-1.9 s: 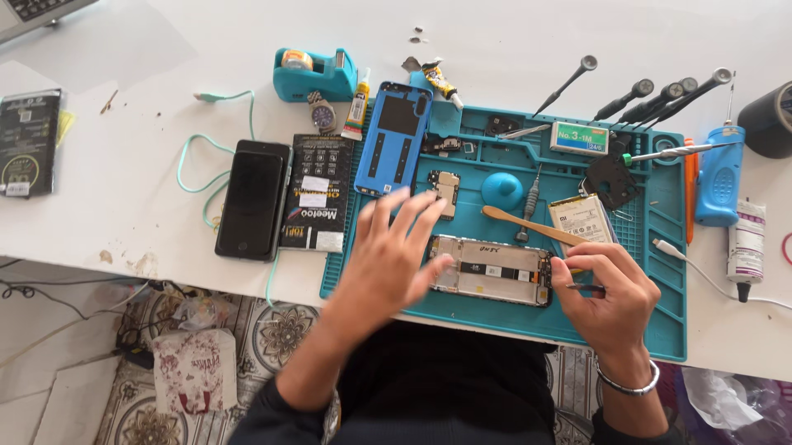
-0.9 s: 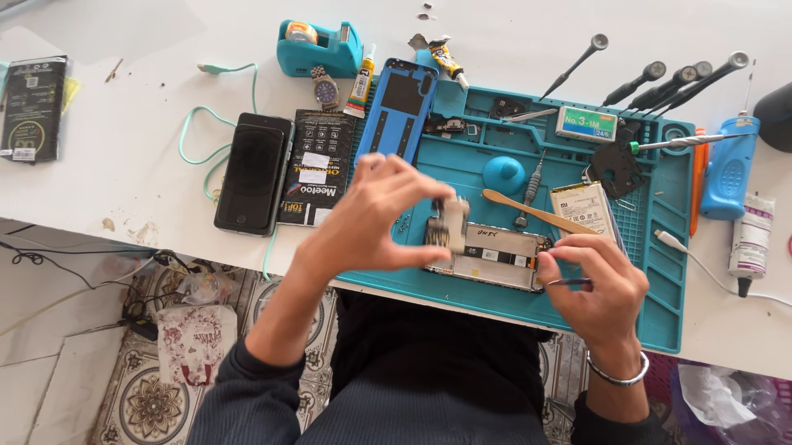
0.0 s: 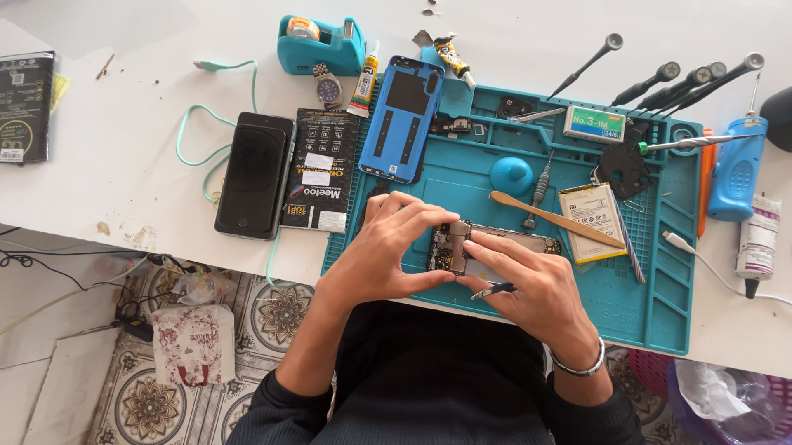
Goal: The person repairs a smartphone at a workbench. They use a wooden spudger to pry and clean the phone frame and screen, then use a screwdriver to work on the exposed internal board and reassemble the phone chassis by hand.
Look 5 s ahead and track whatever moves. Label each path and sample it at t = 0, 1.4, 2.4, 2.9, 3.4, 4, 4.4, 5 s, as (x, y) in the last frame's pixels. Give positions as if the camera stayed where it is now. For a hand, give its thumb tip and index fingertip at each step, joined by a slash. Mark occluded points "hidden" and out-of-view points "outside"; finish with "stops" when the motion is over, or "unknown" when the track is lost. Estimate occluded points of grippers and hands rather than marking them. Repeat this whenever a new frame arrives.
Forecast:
blue-handled metal tweezers: (500, 288) (484, 260) (495, 255) (492, 271) (502, 279) (501, 279) (499, 283) (493, 291)
left hand: (452, 279)/(454, 219) (447, 276)/(444, 213) (447, 272)/(438, 209) (454, 282)/(453, 218) stops
right hand: (464, 281)/(469, 245) (471, 254)/(466, 225) (481, 244)/(486, 214) (467, 263)/(475, 247) (479, 250)/(486, 247) (479, 250)/(486, 249) (474, 254)/(478, 246) (463, 265)/(474, 245)

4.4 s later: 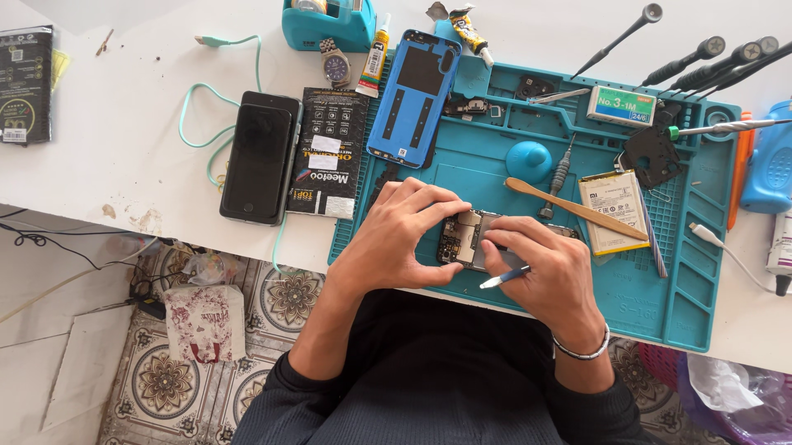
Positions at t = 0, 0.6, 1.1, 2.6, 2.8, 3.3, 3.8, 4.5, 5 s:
blue-handled metal tweezers: (512, 274) (505, 282) (504, 284) (501, 284) (501, 284) (498, 282) (498, 281) (501, 280) (507, 284)
left hand: (457, 269)/(464, 207) (460, 269)/(467, 206) (458, 270)/(464, 209) (460, 266)/(458, 210) (463, 270)/(458, 209) (458, 274)/(465, 201) (459, 271)/(464, 209) (462, 276)/(466, 207) (463, 288)/(465, 234)
right hand: (487, 243)/(491, 235) (475, 254)/(487, 234) (474, 257)/(484, 235) (474, 262)/(484, 239) (472, 262)/(484, 238) (468, 267)/(485, 239) (470, 266)/(484, 240) (473, 265)/(489, 238) (481, 257)/(488, 239)

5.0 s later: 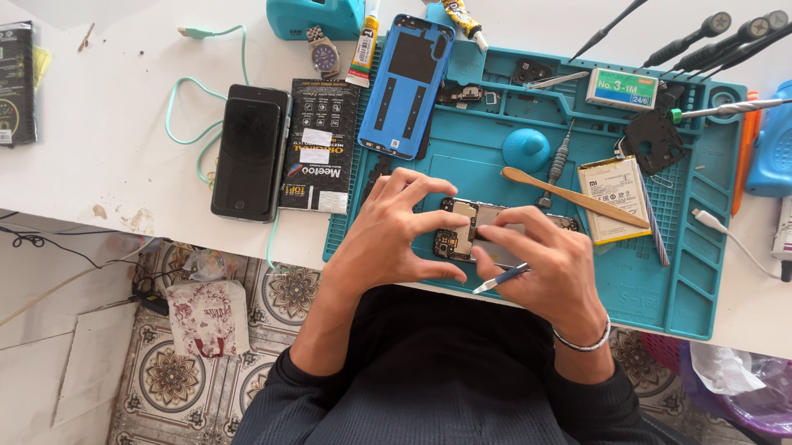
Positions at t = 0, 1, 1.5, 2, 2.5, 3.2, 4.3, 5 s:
blue-handled metal tweezers: (505, 276) (476, 279) (480, 265) (480, 278) (468, 279) (489, 246) (481, 265) (477, 275)
left hand: (461, 281)/(462, 226) (459, 286)/(436, 262) (460, 267)/(447, 192) (466, 279)/(455, 187) (447, 288)/(445, 242) (461, 282)/(437, 191) (445, 298)/(438, 243) (449, 294)/(430, 241)
right hand: (478, 249)/(485, 231) (470, 284)/(463, 261) (473, 267)/(470, 244) (479, 282)/(470, 258) (464, 288)/(460, 258) (474, 251)/(490, 229) (465, 272)/(478, 241) (455, 280)/(473, 253)

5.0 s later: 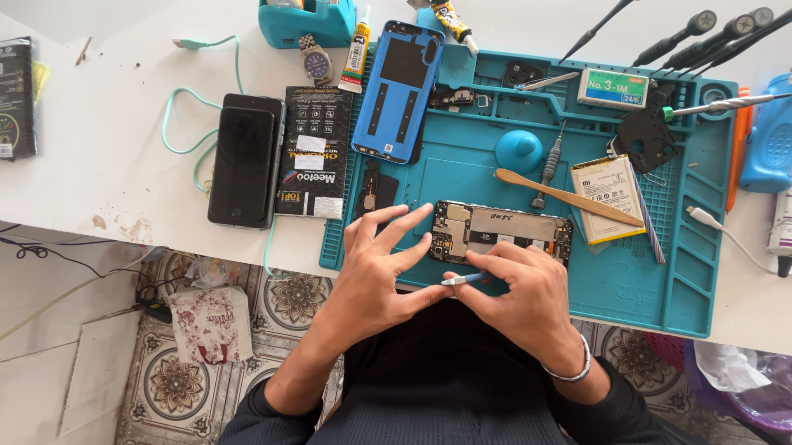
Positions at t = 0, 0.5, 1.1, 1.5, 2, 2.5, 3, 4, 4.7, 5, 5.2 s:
blue-handled metal tweezers: (474, 277) (478, 275) (478, 266) (478, 262) (486, 242) (501, 231) (503, 232) (506, 235) (503, 236) (498, 234) (492, 219)
left hand: (446, 296)/(427, 244) (452, 282)/(447, 200) (448, 254)/(469, 193) (451, 254)/(471, 197) (454, 255)/(468, 207) (451, 252)/(466, 206) (455, 257)/(462, 221) (461, 267)/(449, 219) (468, 291)/(451, 220) (471, 289)/(451, 215) (477, 304)/(452, 217)
right hand: (452, 283)/(469, 255) (461, 272)/(469, 249) (472, 269)/(469, 250) (471, 266)/(468, 252) (483, 251)/(487, 222) (491, 238)/(502, 223) (491, 236)/(503, 225) (499, 235)/(507, 224) (498, 237)/(503, 223) (494, 239)/(497, 219) (498, 229)/(494, 208)

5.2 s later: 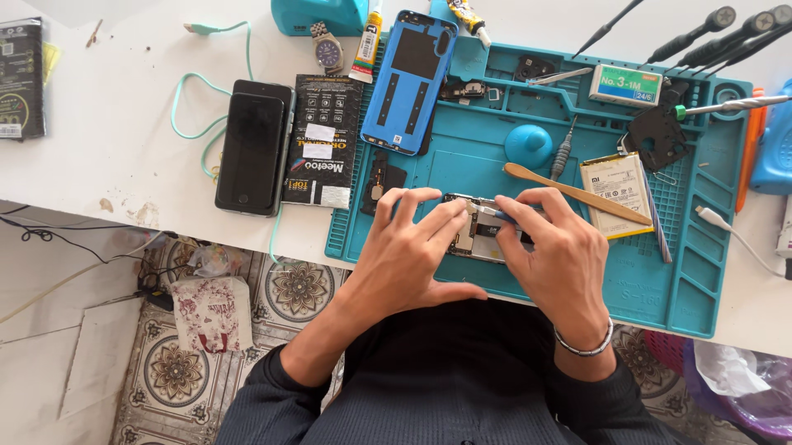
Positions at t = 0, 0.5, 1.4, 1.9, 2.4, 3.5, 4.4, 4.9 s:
left hand: (481, 297)/(459, 210) (484, 276)/(458, 218) (452, 251)/(464, 201) (455, 241)/(467, 197) (456, 229)/(467, 200) (450, 224)/(465, 196) stops
right hand: (505, 223)/(501, 203) (503, 223)/(478, 201) (508, 222)/(481, 203) (514, 221)/(486, 202) (513, 223)/(487, 204) (505, 223)/(480, 202) (511, 224)/(490, 203) (509, 223)/(487, 203)

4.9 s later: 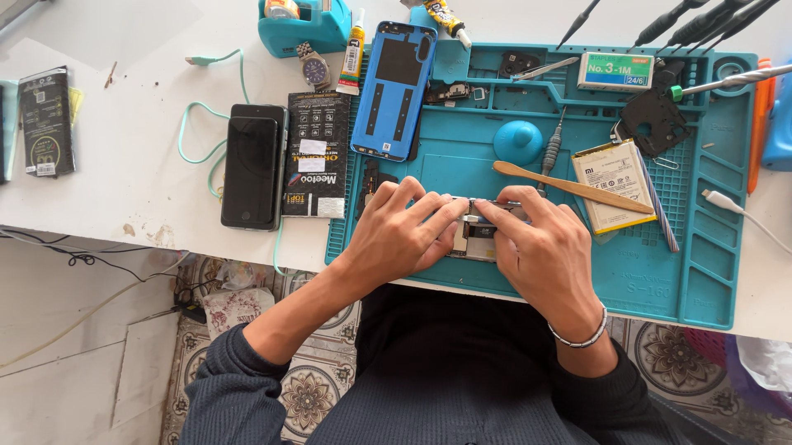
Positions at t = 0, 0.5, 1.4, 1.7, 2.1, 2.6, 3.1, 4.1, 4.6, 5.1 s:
blue-handled metal tweezers: (485, 220) (483, 221) (482, 218) (480, 220) (480, 222) (486, 224) (487, 223) (488, 230) (494, 228) (504, 216)
left hand: (448, 222)/(461, 199) (447, 224)/(460, 198) (449, 223)/(456, 200) (452, 225)/(457, 208) (451, 236)/(451, 205) (459, 240)/(454, 203) (465, 229)/(462, 197) (452, 229)/(462, 197) (464, 229)/(454, 199) (473, 228)/(433, 173)
right hand: (505, 221)/(480, 202) (505, 224)/(478, 203) (503, 226)/(476, 201) (504, 225)/(471, 201) (499, 225)/(469, 202) (505, 232)/(472, 204) (506, 224)/(484, 204) (499, 228)/(481, 209) (486, 233)/(490, 199) (485, 267)/(501, 188)

